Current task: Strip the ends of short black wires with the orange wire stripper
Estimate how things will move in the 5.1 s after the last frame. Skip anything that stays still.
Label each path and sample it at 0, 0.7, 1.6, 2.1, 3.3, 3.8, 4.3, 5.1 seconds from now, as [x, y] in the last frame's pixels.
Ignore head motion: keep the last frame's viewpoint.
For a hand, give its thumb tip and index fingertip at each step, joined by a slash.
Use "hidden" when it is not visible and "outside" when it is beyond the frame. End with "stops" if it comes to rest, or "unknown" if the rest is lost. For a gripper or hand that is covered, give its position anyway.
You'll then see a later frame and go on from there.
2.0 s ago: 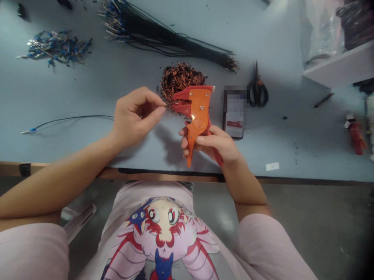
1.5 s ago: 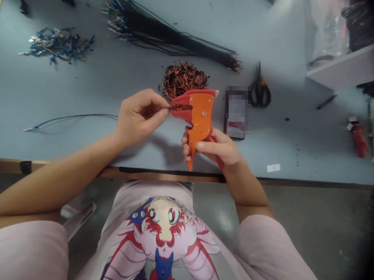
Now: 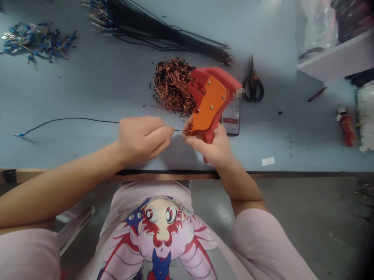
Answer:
orange and red wire stripper: [209, 107] [208, 111] [218, 97] [207, 103] [193, 113] [189, 121] [188, 123] [185, 121]
black wire with blue terminal: [98, 121] [104, 118] [70, 111] [77, 113] [95, 127] [96, 130] stops
left hand: [170, 134]/[170, 136] [171, 140]/[164, 147] [137, 102]/[137, 104] [153, 106]/[153, 109] [169, 116]/[162, 115] [177, 128]/[175, 123] [178, 130]/[178, 127] [174, 126]/[178, 121]
right hand: [182, 139]/[188, 128] [183, 138]/[189, 132] [202, 121]/[200, 108] [205, 136]/[195, 117] [193, 133]/[178, 125] [192, 140]/[173, 139] [191, 142]/[176, 142] [186, 133]/[179, 142]

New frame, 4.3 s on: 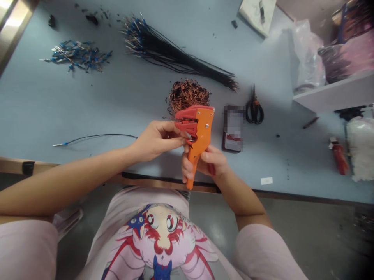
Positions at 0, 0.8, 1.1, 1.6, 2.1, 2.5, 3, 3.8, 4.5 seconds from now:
orange and red wire stripper: [200, 137] [198, 135] [212, 121] [200, 128] [218, 121] [203, 128] [199, 132] [201, 135] [206, 131]
black wire with blue terminal: [123, 135] [121, 135] [108, 128] [120, 128] [113, 128] [111, 128] [116, 127] [115, 126] [115, 121]
left hand: [192, 143]/[192, 140] [188, 138]/[191, 134] [170, 125]/[174, 126] [182, 132]/[180, 133] [174, 116]/[170, 119] [175, 115]/[171, 117] [176, 120]/[175, 121] [173, 122]/[173, 125] [174, 119]/[172, 122]
right hand: [203, 154]/[187, 153] [198, 146]/[190, 153] [219, 139]/[198, 133] [191, 148]/[194, 139] [202, 147]/[206, 131] [198, 151]/[193, 139] [195, 154]/[189, 141] [193, 149]/[194, 154] [201, 160]/[190, 141]

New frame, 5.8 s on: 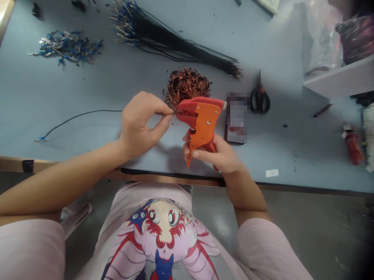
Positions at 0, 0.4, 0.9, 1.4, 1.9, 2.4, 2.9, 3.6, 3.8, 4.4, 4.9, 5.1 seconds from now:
orange and red wire stripper: [204, 128] [202, 130] [202, 127] [203, 127] [209, 125] [208, 127] [212, 124] [204, 127] [200, 124] [219, 111] [213, 115] [239, 102]
black wire with blue terminal: [106, 110] [108, 110] [111, 115] [110, 115] [109, 112] [111, 116] [112, 117] [115, 118] [116, 116] [126, 118] [129, 108] [96, 89]
left hand: [172, 113]/[171, 117] [173, 115]/[172, 118] [170, 117]/[173, 119] [169, 111]/[171, 115] [168, 108]/[172, 110] [171, 113]/[175, 114] [170, 112]/[173, 113] [172, 116]/[173, 120] [172, 115]/[173, 118] [178, 124]/[182, 125] [177, 116]/[180, 120] [153, 86]/[154, 90]
right hand: [191, 155]/[185, 141] [190, 158]/[186, 146] [190, 149]/[197, 154] [202, 165]/[191, 135] [203, 153]/[192, 134] [200, 154]/[192, 142] [205, 153]/[194, 142] [197, 146]/[196, 153] [197, 145]/[197, 149] [203, 135]/[208, 125] [208, 137]/[211, 128] [219, 124]/[221, 115]

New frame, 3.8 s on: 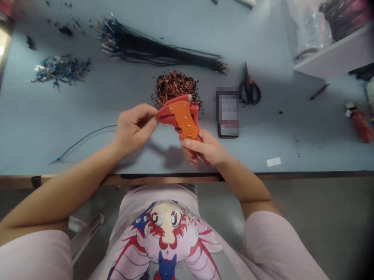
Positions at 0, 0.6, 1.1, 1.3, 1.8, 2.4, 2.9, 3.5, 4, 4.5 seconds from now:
orange and red wire stripper: [186, 123] [211, 111] [205, 114] [228, 97] [208, 105] [200, 111] [204, 114] [194, 121] [192, 123] [191, 123]
black wire with blue terminal: [108, 126] [116, 127] [116, 117] [85, 105] [112, 113] [70, 111] [109, 123] [106, 118] [109, 114] [109, 115]
left hand: [160, 118]/[162, 121] [168, 126]/[172, 126] [164, 119]/[167, 122] [138, 95]/[139, 98] [159, 118]/[161, 118] [139, 102]/[146, 98] [162, 115]/[162, 116] [158, 112]/[160, 109] [159, 114]/[162, 114] [160, 115]/[161, 116]
right hand: [184, 144]/[188, 147] [192, 133]/[195, 123] [198, 135]/[199, 125] [207, 121]/[208, 112] [198, 127]/[197, 114] [195, 131]/[194, 121] [200, 137]/[196, 119] [194, 129]/[182, 129] [193, 134]/[181, 134] [189, 133]/[184, 138]

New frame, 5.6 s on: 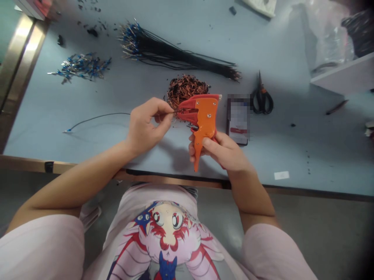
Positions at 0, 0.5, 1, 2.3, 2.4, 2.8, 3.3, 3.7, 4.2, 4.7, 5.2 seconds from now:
orange and red wire stripper: [206, 125] [207, 126] [221, 113] [171, 158] [171, 158] [171, 158] [171, 158] [183, 135] [204, 116] [199, 122] [197, 125]
black wire with blue terminal: [122, 114] [122, 111] [112, 108] [136, 117] [110, 104] [123, 112] [117, 110] [108, 104] [134, 115] [135, 116] [137, 118]
left hand: [169, 115]/[170, 115] [170, 118]/[170, 118] [165, 103]/[161, 106] [172, 128]/[175, 132] [161, 114]/[163, 115] [172, 116]/[171, 118] [168, 99]/[161, 103] [164, 89]/[153, 92] [179, 121]/[175, 127] [183, 127]/[186, 127] [183, 129]/[189, 128]
right hand: [201, 139]/[192, 139] [200, 137]/[196, 145] [217, 128]/[205, 125] [208, 134]/[205, 138] [234, 124]/[228, 131] [200, 120]/[201, 127] [182, 168]/[180, 143] [196, 150]/[192, 129] [203, 132]/[178, 137] [206, 131]/[180, 148] [213, 131]/[185, 149]

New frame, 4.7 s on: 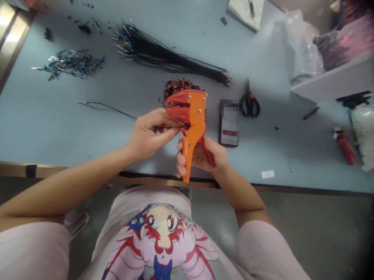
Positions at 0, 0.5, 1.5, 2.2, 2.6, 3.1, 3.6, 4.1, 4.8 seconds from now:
orange and red wire stripper: [196, 124] [194, 127] [190, 125] [208, 113] [201, 120] [161, 149] [174, 150] [174, 150] [162, 148]
black wire with blue terminal: [131, 117] [133, 119] [132, 119] [112, 118] [105, 125] [109, 119] [131, 122] [166, 137] [107, 137]
left hand: [179, 129]/[182, 129] [179, 131]/[185, 130] [181, 129]/[182, 127] [164, 121]/[168, 107] [158, 95]/[154, 91] [165, 101]/[164, 103] [180, 136]/[182, 138] [181, 142]/[181, 144] [168, 100]/[159, 103]
right hand: [201, 133]/[176, 149] [208, 132]/[181, 151] [197, 126]/[186, 147] [219, 112]/[193, 124] [206, 132]/[188, 136] [167, 160]/[170, 142] [187, 139]/[183, 140] [188, 142]/[183, 142] [173, 169]/[172, 140]

